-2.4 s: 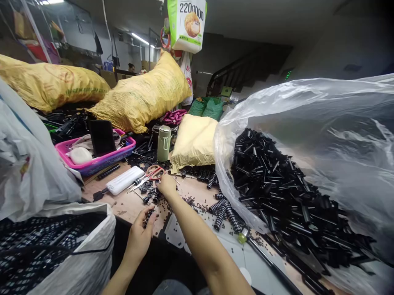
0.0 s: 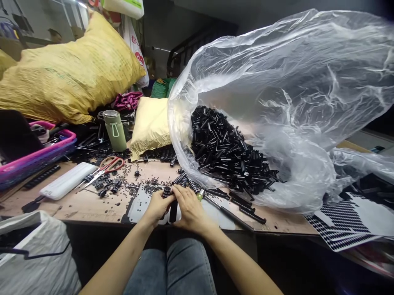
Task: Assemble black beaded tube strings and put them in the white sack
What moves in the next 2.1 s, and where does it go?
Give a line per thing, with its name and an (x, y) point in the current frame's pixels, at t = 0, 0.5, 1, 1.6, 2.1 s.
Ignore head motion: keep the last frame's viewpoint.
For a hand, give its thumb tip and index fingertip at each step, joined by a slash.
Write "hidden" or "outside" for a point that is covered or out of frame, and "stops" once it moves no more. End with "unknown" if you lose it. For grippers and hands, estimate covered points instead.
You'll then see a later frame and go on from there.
black beaded tube: (166, 194) (165, 212) (172, 208) (170, 205) hidden
small mallet with yellow-green head: (226, 212) (226, 212) (226, 212) (203, 204) (163, 228)
left hand: (177, 192)/(173, 195) (171, 191)/(174, 194) (176, 206)/(176, 194) (161, 211)/(172, 202) (182, 220)/(178, 200)
right hand: (173, 225)/(174, 186) (165, 237)/(172, 187) (168, 219)/(176, 193) (205, 218)/(203, 224) (174, 231)/(174, 238)

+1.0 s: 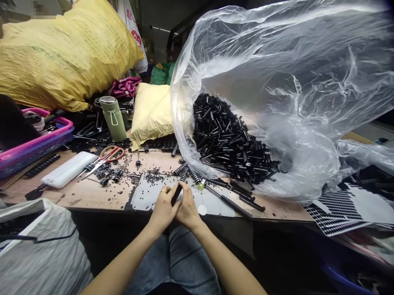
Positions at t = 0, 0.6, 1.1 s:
small mallet with yellow-green head: (225, 200) (205, 193) (166, 215)
left hand: (178, 195)/(178, 183) (164, 199)/(174, 191) (184, 208)/(180, 189)
right hand: (170, 207)/(179, 182) (208, 207)/(205, 212) (176, 219)/(177, 225)

